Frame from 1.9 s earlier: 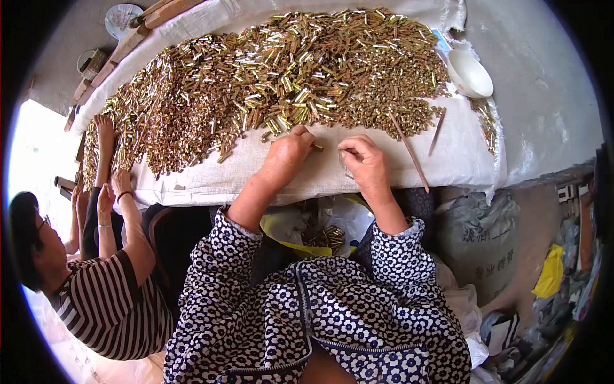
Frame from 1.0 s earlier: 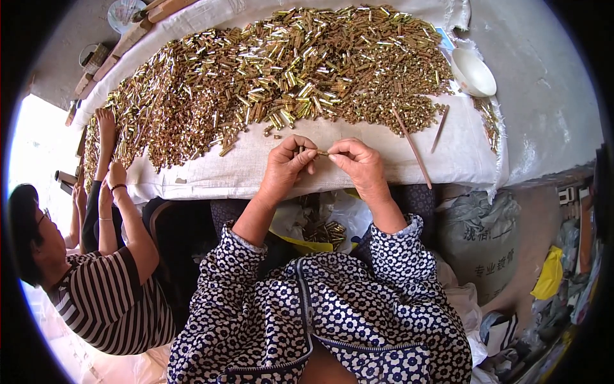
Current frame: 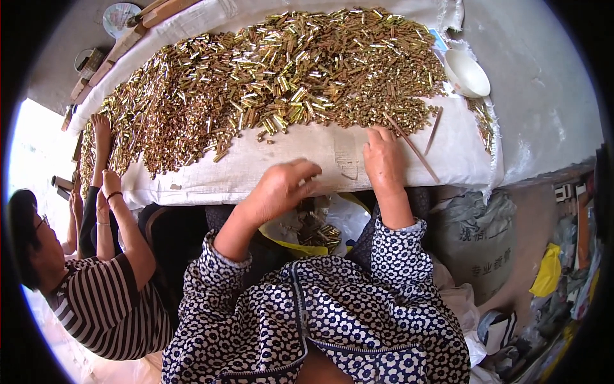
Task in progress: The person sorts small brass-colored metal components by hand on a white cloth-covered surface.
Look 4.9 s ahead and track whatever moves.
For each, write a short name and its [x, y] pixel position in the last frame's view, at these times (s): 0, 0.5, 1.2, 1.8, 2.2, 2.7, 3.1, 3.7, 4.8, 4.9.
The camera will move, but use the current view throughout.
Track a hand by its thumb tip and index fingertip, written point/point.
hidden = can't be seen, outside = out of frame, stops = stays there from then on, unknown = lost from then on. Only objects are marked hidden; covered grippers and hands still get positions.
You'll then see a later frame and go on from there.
brass sleeve: hidden hidden [314, 149] [292, 153] [291, 152] [293, 154] [305, 158] [308, 160] hidden hidden
left hand: [317, 185]/[317, 176] [316, 116]/[319, 117] [312, 151]/[308, 148] [303, 152]/[302, 144] [292, 152]/[292, 145] [289, 150]/[289, 148] [297, 153]/[298, 152] [298, 156]/[300, 157] [274, 130]/[278, 128] [263, 120]/[266, 115]
right hand: [369, 146]/[372, 131] [362, 141]/[361, 131] [370, 141]/[369, 133] [375, 139]/[375, 134] [367, 137]/[368, 132] [341, 154]/[341, 150] [319, 163]/[317, 155] [319, 167]/[318, 162] [329, 134]/[326, 126] [327, 134]/[324, 128]

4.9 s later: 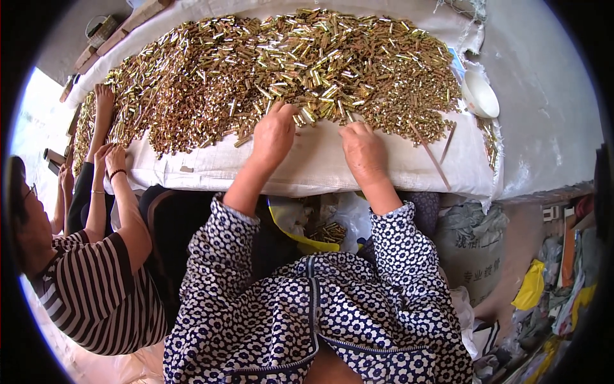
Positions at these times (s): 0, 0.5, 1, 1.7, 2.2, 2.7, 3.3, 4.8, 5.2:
brass sleeve: hidden [316, 132] [328, 158] [328, 158] hidden hidden hidden hidden hidden
brass sleeve: hidden hidden hidden hidden hidden hidden [314, 128] [326, 157] [336, 162]
left hand: [287, 114]/[291, 110] [312, 135]/[313, 130] [325, 163]/[324, 158] [328, 162]/[327, 159] [338, 172]/[342, 166] [303, 122]/[306, 119] [312, 131]/[311, 126] [321, 149]/[321, 153] [335, 160]/[333, 158]
right hand: [347, 138]/[345, 132] [349, 146]/[348, 140] [342, 161]/[342, 152] [342, 162]/[342, 155] [355, 165]/[353, 159] [362, 128]/[359, 116] [356, 135]/[354, 129] [339, 163]/[335, 155] [341, 164]/[341, 159]

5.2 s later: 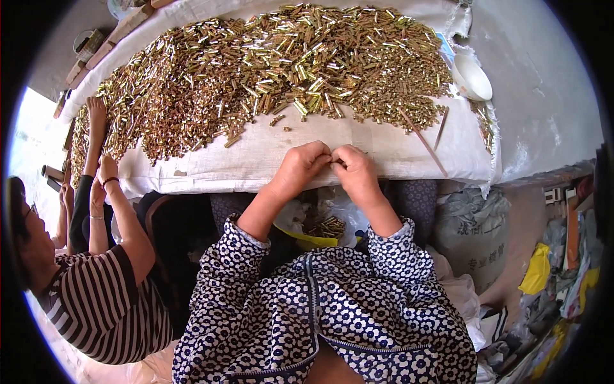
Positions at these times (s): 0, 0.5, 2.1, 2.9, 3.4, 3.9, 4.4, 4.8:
left hand: [327, 157]/[326, 155] [334, 180]/[337, 169] [309, 141]/[313, 141] [303, 140]/[309, 139] [296, 118]/[297, 113] [317, 152]/[316, 148] [321, 158]/[319, 155] [320, 157]/[320, 154]
right hand: [335, 160]/[334, 155] [360, 129]/[362, 118] [331, 157]/[331, 151] [353, 127]/[353, 122] [354, 131]/[353, 128] [347, 151]/[347, 146] [339, 158]/[338, 152] [342, 160]/[338, 154]

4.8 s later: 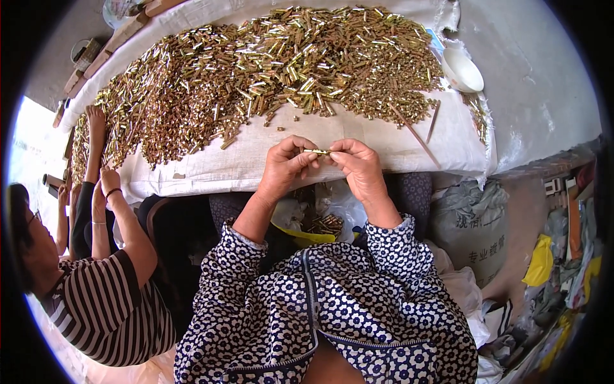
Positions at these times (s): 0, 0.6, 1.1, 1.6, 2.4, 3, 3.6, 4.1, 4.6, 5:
long wooden stick: [415, 135] [415, 135] [415, 135] [415, 135] [415, 135] [415, 135] [415, 135] [431, 131] [439, 118] [437, 109]
left hand: [314, 153]/[314, 150] [327, 159]/[328, 154] [330, 164]/[330, 159] [315, 148]/[312, 147] [304, 149]/[298, 127] [305, 149]/[282, 113] [304, 148]/[286, 116] [297, 148]/[285, 119] unknown
right hand: [335, 155]/[331, 149] [336, 162]/[337, 158] [368, 142]/[369, 137] [362, 147]/[363, 141] [312, 69]/[328, 52] [293, 119]/[300, 95] [385, 133]/[393, 116] [432, 148]/[435, 146] [434, 139]/[436, 130] [430, 141]/[428, 132]

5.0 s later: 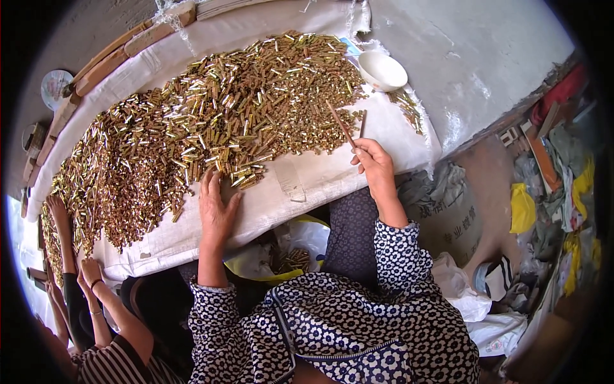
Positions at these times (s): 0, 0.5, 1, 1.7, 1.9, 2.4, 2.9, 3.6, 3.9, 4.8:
long wooden stick: [345, 132] [387, 125] [372, 132] [372, 132] [372, 132] [372, 132] [369, 133] [291, 144] [221, 148] [167, 165]
short wooden stick: [362, 129] [362, 129] [369, 130] [351, 134] [351, 138] [371, 123] [364, 134] stops
right hand: [357, 151]/[353, 143] [382, 139]/[385, 131] [364, 144]/[369, 138] [354, 152]/[350, 142] [353, 156]/[348, 146] [371, 155]/[372, 143] [368, 151]/[372, 145] [325, 168]/[323, 160] [277, 164]/[271, 154] [316, 165]/[314, 150]

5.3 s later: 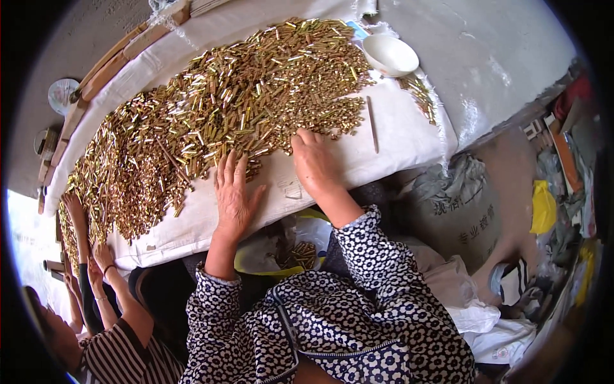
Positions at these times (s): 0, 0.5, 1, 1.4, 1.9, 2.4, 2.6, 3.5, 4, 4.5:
brass sleeve: hidden hidden hidden [245, 166] [247, 176] [250, 182] [255, 186] [253, 191] stops
small brass cone nut: hidden hidden hidden hidden hidden [274, 177] [267, 184] [264, 184] [262, 187] [258, 190]
left hand: [259, 184]/[240, 154] [248, 147]/[239, 129] [233, 156]/[229, 144] [237, 173]/[236, 166] [244, 180]/[243, 175] [248, 190]/[247, 183] [253, 193]/[252, 186] [253, 194]/[251, 192] [251, 194]/[251, 191] [245, 196]/[246, 191]
right hand: [299, 151]/[296, 142] [314, 154]/[312, 148] [296, 160]/[294, 158] [302, 157]/[299, 154] [302, 161]/[300, 158] [277, 175]/[275, 172] [271, 185]/[268, 182] [269, 186]/[266, 176] [267, 188]/[262, 181] [261, 192]/[258, 184]

